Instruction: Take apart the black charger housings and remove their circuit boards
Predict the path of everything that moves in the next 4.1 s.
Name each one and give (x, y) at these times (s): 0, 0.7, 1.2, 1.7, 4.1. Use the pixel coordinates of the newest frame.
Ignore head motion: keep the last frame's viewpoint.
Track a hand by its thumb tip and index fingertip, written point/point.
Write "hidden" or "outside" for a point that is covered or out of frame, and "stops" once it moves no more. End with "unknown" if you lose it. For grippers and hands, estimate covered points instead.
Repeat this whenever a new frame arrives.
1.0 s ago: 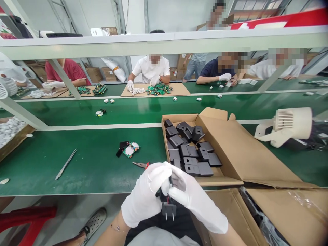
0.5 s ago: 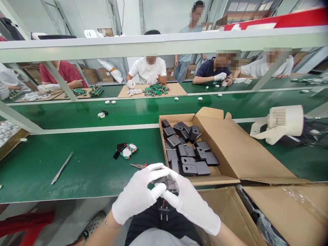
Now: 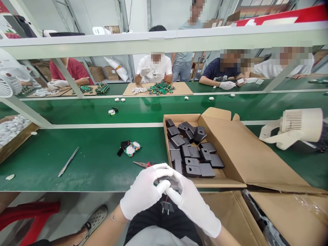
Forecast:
black charger with plug cap: (167, 191) (171, 200) (171, 198) (112, 204) (113, 174)
circuit board with wired plug cap: (112, 112) (112, 112) (112, 112) (112, 112) (139, 126)
left hand: (165, 183)/(177, 178) (157, 197)/(171, 172) (155, 193)/(171, 176) (116, 206)/(108, 188) (117, 171)/(108, 165)
right hand: (164, 184)/(159, 169) (176, 194)/(164, 183) (178, 191)/(169, 192) (151, 176)/(148, 184) (141, 126)/(144, 125)

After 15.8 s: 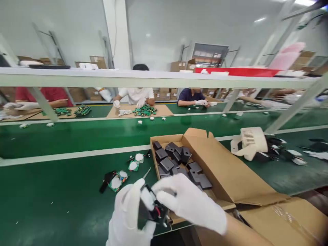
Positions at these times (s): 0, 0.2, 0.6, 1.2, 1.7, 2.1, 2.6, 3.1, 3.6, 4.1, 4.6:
black charger with plug cap: (154, 206) (164, 225) (181, 244) outside outside outside outside outside outside outside (139, 232)
left hand: (140, 210)/(137, 186) (148, 219)/(153, 197) (163, 229)/(169, 216) (165, 242)/(166, 227) outside/(159, 223) (155, 241)/(157, 222) outside/(156, 223) outside/(155, 218) outside/(157, 229) outside/(145, 218) (124, 219)/(141, 203)
right hand: (152, 185)/(151, 194) (173, 214)/(173, 230) (188, 229)/outside (178, 233)/outside (182, 208)/(182, 223) (180, 232)/outside (169, 212)/(182, 227) (170, 222)/(157, 217) (174, 238)/outside (176, 234)/(162, 234) (167, 202)/(165, 216)

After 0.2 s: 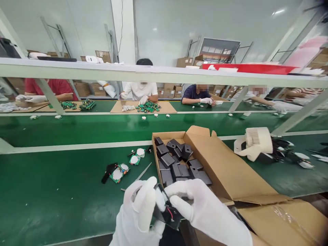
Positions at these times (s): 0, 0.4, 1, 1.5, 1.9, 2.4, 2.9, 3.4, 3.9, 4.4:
black charger with plug cap: (165, 207) (179, 227) (170, 233) (169, 233) (168, 232) (169, 232) (163, 230) (164, 238) (153, 229) (141, 210)
left hand: (150, 203)/(156, 182) (163, 213)/(170, 201) (165, 223)/(167, 210) (157, 228)/(160, 207) (155, 222)/(158, 206) (152, 227)/(157, 207) (158, 231)/(156, 203) (152, 232)/(158, 212) (155, 230)/(147, 201) (128, 200)/(144, 189)
right hand: (174, 201)/(173, 215) (187, 216)/(191, 235) (177, 220)/(186, 235) (182, 197)/(182, 210) (179, 218)/(187, 232) (170, 200)/(181, 214) (171, 208)/(158, 203) (173, 222)/(174, 236) (175, 218)/(162, 217) (168, 191)/(166, 203)

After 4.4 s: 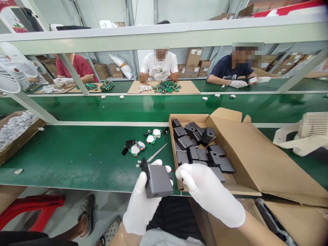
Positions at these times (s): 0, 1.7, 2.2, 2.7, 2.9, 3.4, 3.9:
black charger with plug cap: (157, 180) hidden (173, 106) stops
right hand: (184, 170)/(181, 180) outside unknown

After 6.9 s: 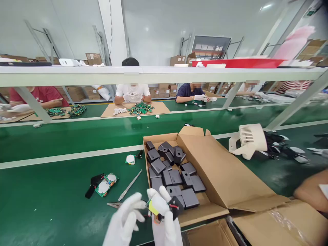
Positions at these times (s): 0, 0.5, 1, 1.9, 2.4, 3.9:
circuit board with wired plug cap: (158, 206) hidden hidden (198, 210) (183, 225) (163, 243)
empty black charger housing: (158, 166) (158, 166) (158, 166) (159, 219) (153, 228) (145, 244)

